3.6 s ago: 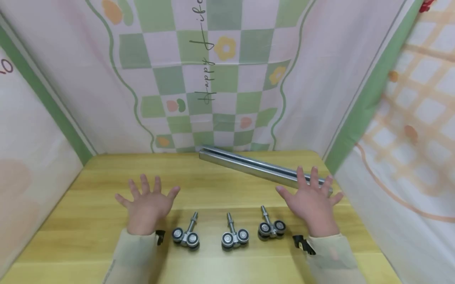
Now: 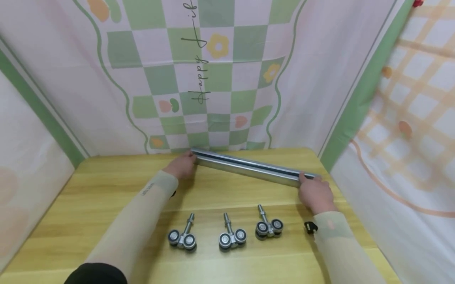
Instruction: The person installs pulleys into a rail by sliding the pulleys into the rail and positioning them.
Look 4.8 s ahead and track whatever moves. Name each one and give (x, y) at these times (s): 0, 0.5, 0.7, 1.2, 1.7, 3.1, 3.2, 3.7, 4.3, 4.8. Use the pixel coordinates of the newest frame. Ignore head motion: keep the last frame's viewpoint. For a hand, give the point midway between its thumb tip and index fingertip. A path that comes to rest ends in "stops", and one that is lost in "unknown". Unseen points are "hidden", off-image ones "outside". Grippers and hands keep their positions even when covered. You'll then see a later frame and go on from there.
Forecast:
long silver metal rail: (252, 168) (251, 168) (248, 168) (240, 167) (232, 168) (221, 171) (220, 171) (218, 173) (217, 176) (216, 178)
left hand: (202, 161) (201, 157) (199, 159) (192, 162) (187, 162) (172, 171) (172, 172) (169, 173) (166, 176) (165, 179)
right hand: (312, 179) (313, 176) (311, 173) (304, 169) (297, 168) (286, 169) (286, 169) (284, 170) (283, 172) (283, 174)

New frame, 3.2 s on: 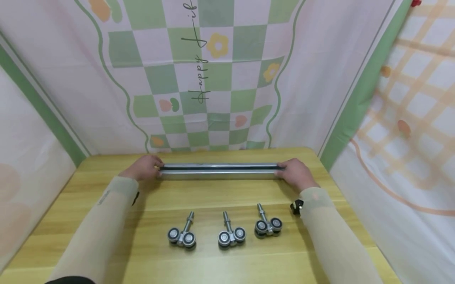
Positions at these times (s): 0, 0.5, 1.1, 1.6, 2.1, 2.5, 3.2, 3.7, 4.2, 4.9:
long silver metal rail: (220, 170) (218, 172) (217, 174) (216, 176) (214, 179) stops
left hand: (172, 170) (170, 172) (167, 175) (165, 177) (163, 179) (163, 179) (160, 179) (157, 176) stops

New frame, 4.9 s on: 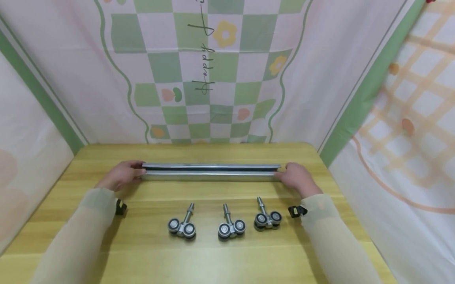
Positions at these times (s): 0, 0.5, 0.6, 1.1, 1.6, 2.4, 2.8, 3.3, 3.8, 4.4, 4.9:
right hand: (289, 172) (275, 192) (274, 196) (270, 203) (268, 205) (269, 204) (269, 205) (273, 201) (276, 198) (279, 195) (279, 194)

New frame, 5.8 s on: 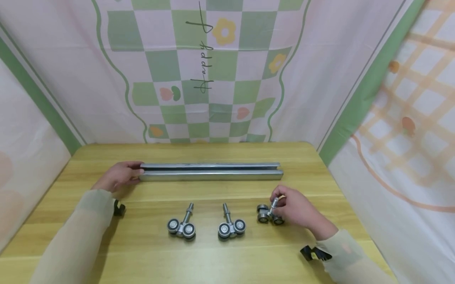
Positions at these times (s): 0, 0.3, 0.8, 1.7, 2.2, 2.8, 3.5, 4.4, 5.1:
metal pulley with threaded bolt: (271, 212) (270, 212) (270, 213) (272, 213) (273, 212) (282, 204) (301, 187) (303, 175) (297, 173)
right hand: (281, 206) (280, 206) (280, 207) (283, 202) (287, 199) (298, 190) (319, 175) (319, 163) (310, 162)

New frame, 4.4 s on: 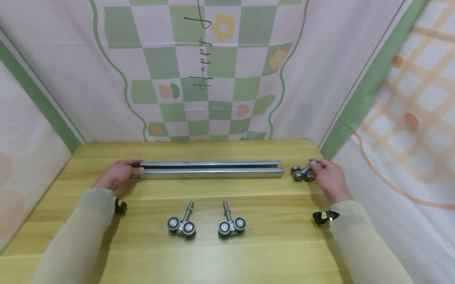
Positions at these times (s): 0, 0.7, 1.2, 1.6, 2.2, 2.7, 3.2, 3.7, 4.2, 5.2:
metal pulley with threaded bolt: (304, 173) (297, 171) (289, 169) (287, 169) (285, 168) (281, 168) (277, 167) (269, 167) (259, 167) (245, 167)
right hand: (320, 160) (311, 159) (303, 158) (301, 158) (299, 158) (294, 155) (292, 156) (282, 156) (272, 155) (255, 158)

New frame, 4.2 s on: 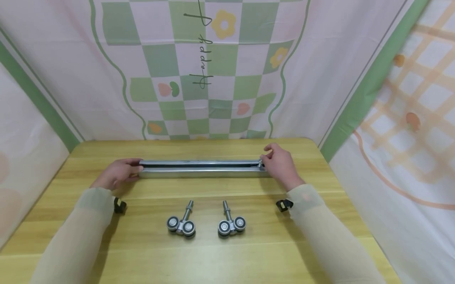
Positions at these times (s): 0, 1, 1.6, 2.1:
metal pulley with threaded bolt: (259, 166) (246, 166) (242, 165) (235, 165)
right hand: (272, 154) (255, 157) (252, 156) (246, 156)

